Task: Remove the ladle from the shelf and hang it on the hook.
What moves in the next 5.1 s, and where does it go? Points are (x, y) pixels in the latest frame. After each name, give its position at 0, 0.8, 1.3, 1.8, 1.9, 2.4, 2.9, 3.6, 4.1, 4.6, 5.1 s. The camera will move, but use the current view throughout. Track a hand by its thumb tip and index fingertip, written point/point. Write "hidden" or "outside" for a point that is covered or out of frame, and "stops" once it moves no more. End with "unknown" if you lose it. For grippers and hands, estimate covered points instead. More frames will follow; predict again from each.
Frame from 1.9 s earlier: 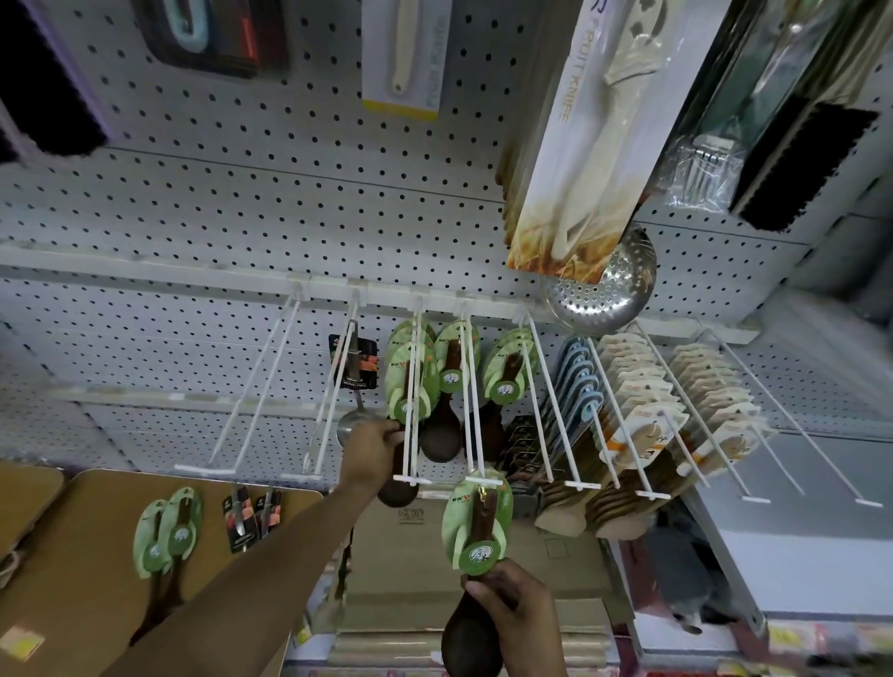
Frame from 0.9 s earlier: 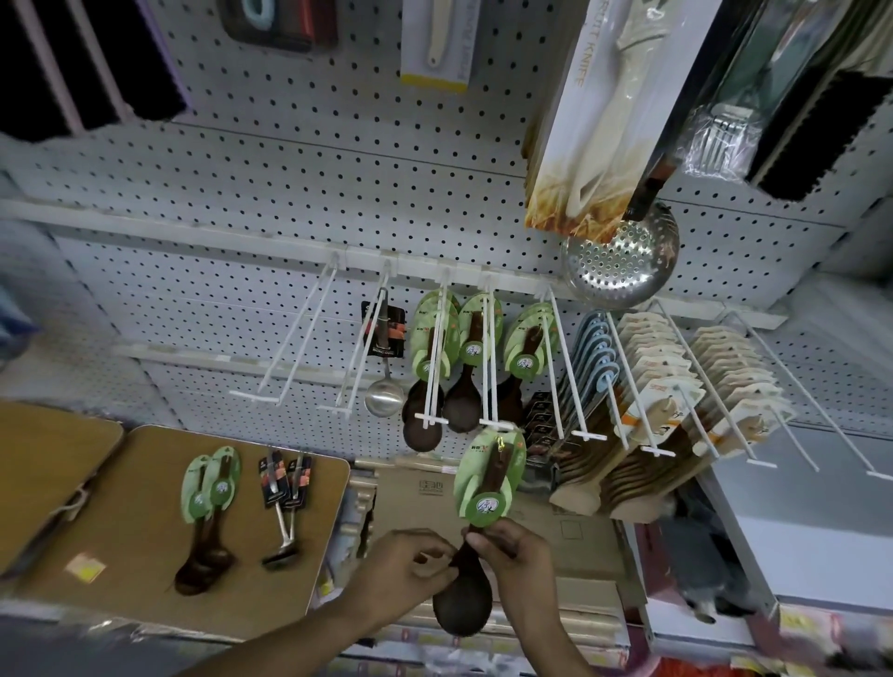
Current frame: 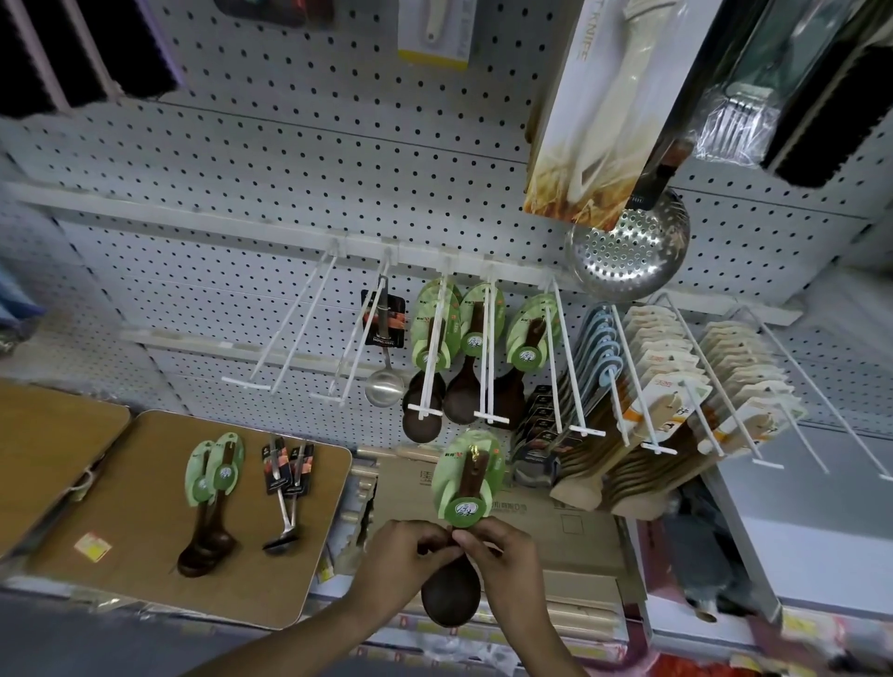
dark wooden spoon with green card: (462, 526) (464, 510) (463, 495) (467, 448) (467, 435) (474, 389) (475, 379) (471, 366) stops
left hand: (462, 545)/(459, 554) (463, 528)/(466, 529) (462, 520)/(463, 522) (467, 471)/(460, 488) (467, 459)/(454, 482) (471, 417)/(460, 439) (456, 422)/(454, 435) (358, 474)/(362, 438) (233, 552)/(232, 505) (134, 580)/(140, 551) (166, 537)/(166, 528)
right hand: (457, 536)/(451, 535) (458, 519)/(454, 520) (456, 506)/(455, 515) (462, 457)/(460, 468) (464, 444)/(460, 452) (471, 404)/(470, 412) (476, 398)/(473, 405) (430, 460)/(422, 431) (315, 509)/(300, 477) (213, 536)/(207, 507) (208, 525)/(216, 510)

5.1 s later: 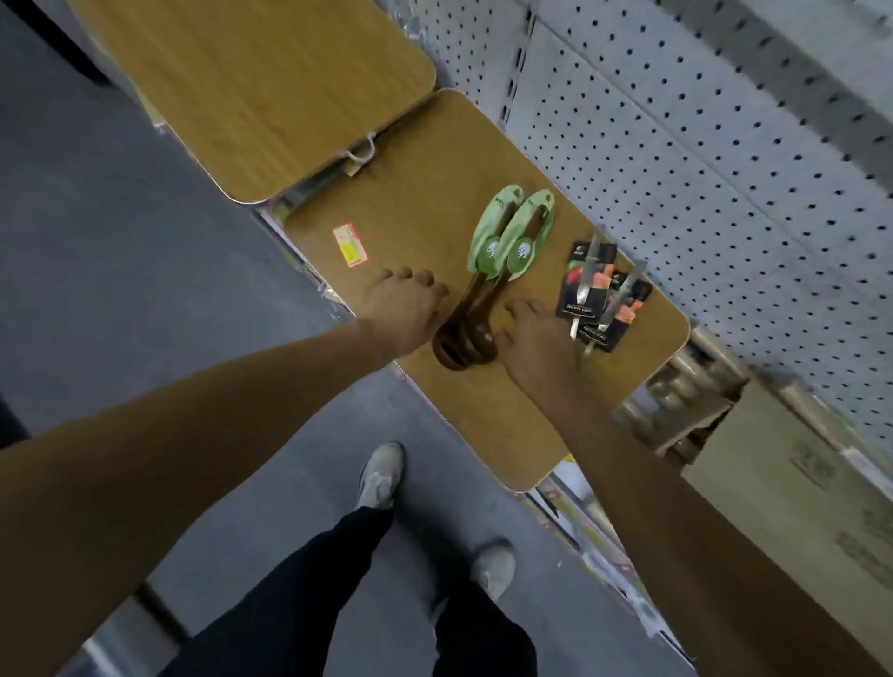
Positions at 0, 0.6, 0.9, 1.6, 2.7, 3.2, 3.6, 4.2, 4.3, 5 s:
dark wooden spoon with green card: (474, 279) (470, 286) (468, 299) (596, 384) hidden hidden hidden hidden hidden hidden
dark wooden spoon with green card: (505, 276) (504, 273) (501, 291) (744, 391) hidden hidden hidden hidden hidden hidden
left hand: (445, 307)/(443, 290) (466, 305)/(466, 302) (465, 321)/(466, 317) (592, 397)/(593, 421) unknown
right hand: (499, 328)/(510, 310) (489, 293)/(491, 294) (483, 320)/(485, 319) (700, 404)/(720, 459) unknown

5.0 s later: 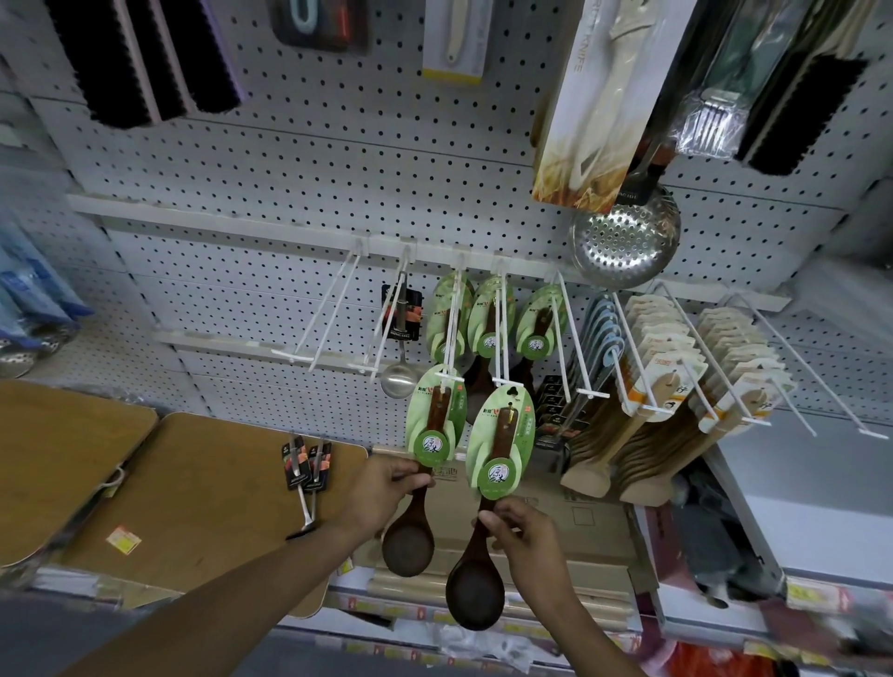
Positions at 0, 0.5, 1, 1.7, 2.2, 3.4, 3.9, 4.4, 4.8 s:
dark wooden spoon with green card: (426, 468) (435, 424) (441, 392) (440, 387) stops
dark wooden spoon with green card: (490, 503) (497, 499) (512, 500) (503, 511) (495, 509) (476, 496) (474, 480) (479, 433) (485, 400)
left hand: (428, 478)/(435, 480) (437, 435)/(442, 437) (440, 411)/(438, 411) (426, 419)/(424, 429) (461, 541)/(468, 527) (474, 525)/(478, 527) (476, 507)/(475, 511) (479, 457)/(469, 476) (485, 416)/(470, 438)
right hand: (483, 515)/(479, 521) (489, 510)/(486, 516) (502, 509)/(498, 516) (493, 520)/(489, 527) (487, 523)/(485, 533) (469, 504)/(478, 521) (470, 488)/(474, 499) (474, 439)/(482, 452) (484, 405)/(489, 419)

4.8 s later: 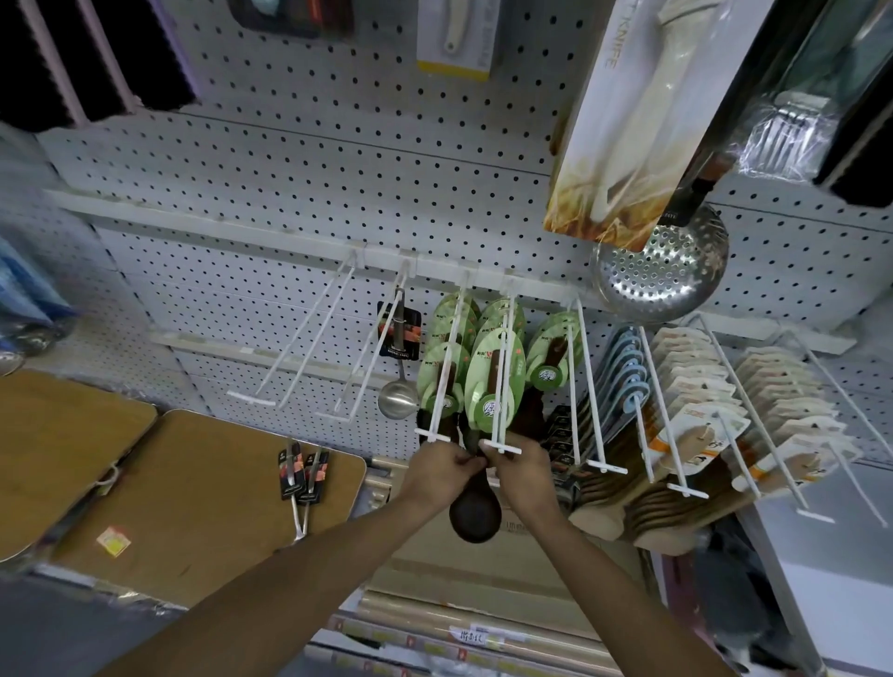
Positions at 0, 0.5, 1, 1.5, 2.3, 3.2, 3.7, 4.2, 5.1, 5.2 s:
dark wooden spoon with green card: (487, 433) (487, 421) (486, 404) (489, 420) stops
steel ladle with black card: (292, 494) (292, 494) (292, 494) (292, 494) (292, 494) (280, 488) (282, 493) (261, 505) (237, 493) (231, 492)
steel ladle with black card: (311, 497) (311, 497) (311, 497) (311, 497) (311, 497) (306, 493) (298, 516) (285, 524) (277, 500) (282, 495)
left hand: (483, 457)/(464, 481) (471, 450)/(469, 467) (410, 466)/(422, 435) (323, 488)/(334, 451) (203, 530)/(209, 499) (287, 488)/(279, 498) (290, 485)/(288, 491) (271, 504)/(268, 502) (245, 495)/(248, 490) (243, 491)/(244, 488)
right hand: (483, 444)/(487, 461) (486, 435)/(488, 453) (470, 464)/(473, 444) (397, 485)/(388, 455) (266, 507)/(264, 481) (303, 483)/(318, 468) (295, 505)/(298, 492) (285, 509)/(286, 499) (283, 482)/(282, 468) (283, 483)/(282, 466)

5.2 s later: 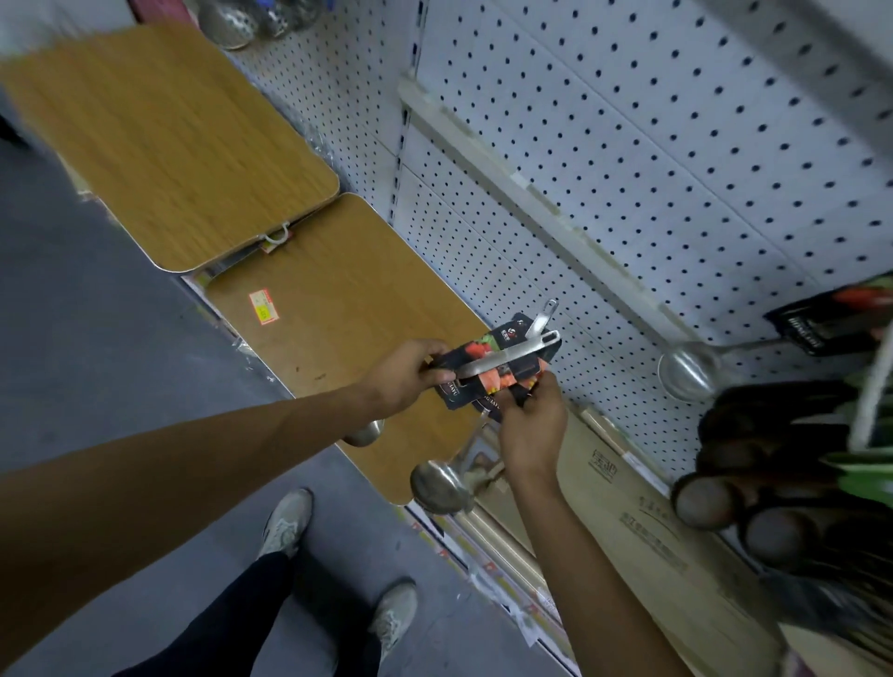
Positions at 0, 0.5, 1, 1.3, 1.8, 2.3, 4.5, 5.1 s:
steel ladle with black card: (453, 380) (483, 446) (581, 666) outside outside (568, 659) (692, 649) (714, 655)
steel ladle with black card: (495, 408) (576, 511) outside outside outside outside (790, 428) (794, 404)
left hand: (451, 375)/(456, 372) (493, 436)/(506, 408) (632, 661)/(647, 603) outside outside (595, 641)/(636, 633) (706, 617)/(762, 611) (719, 618)/(819, 627)
right hand: (503, 395)/(512, 374) (588, 492)/(609, 461) outside outside outside outside (862, 408)/(869, 386) (852, 388)/(873, 369)

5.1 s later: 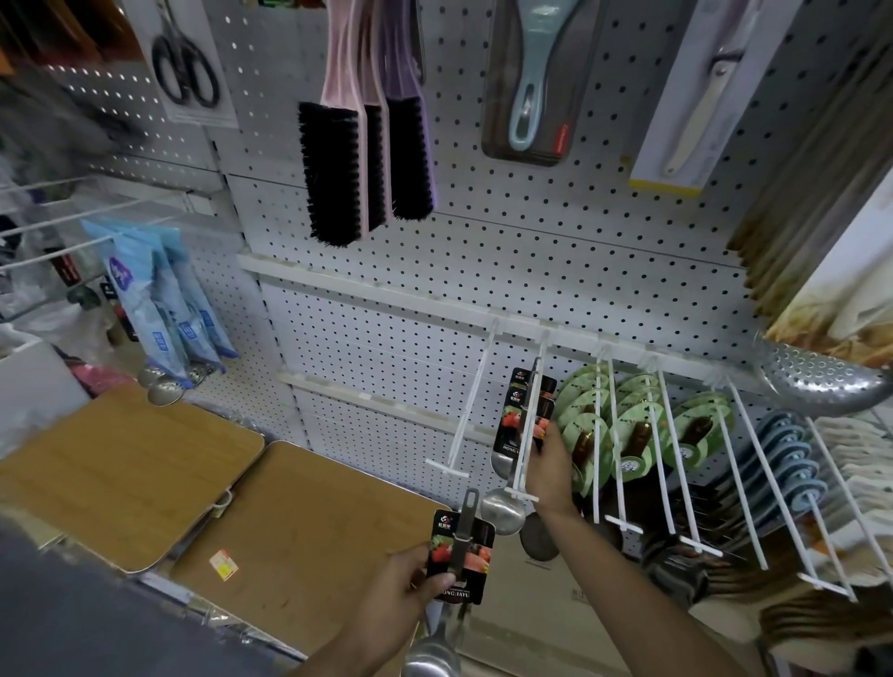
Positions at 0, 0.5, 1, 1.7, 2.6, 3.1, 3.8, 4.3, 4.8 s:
steel ladle with black card: (449, 592) (449, 598) (460, 621) (483, 611) (490, 579) (492, 563) (494, 572) (496, 580) (494, 571)
steel ladle with black card: (515, 455) (516, 435) stops
left hand: (453, 575)/(470, 551) (450, 584)/(464, 567) (465, 598)/(479, 586) (488, 634)/(489, 616) (488, 584)/(493, 588) (477, 573)/(491, 579) (489, 583)/(501, 581) (488, 584)/(496, 601) (483, 573)/(492, 583)
right hand: (520, 437)/(525, 424) (491, 484)/(494, 486) (507, 550)/(495, 567) (503, 558)/(508, 561) (505, 526)/(509, 524) (499, 515)/(509, 527) (513, 522)/(520, 529) (508, 525)/(513, 527) (507, 519)/(512, 522)

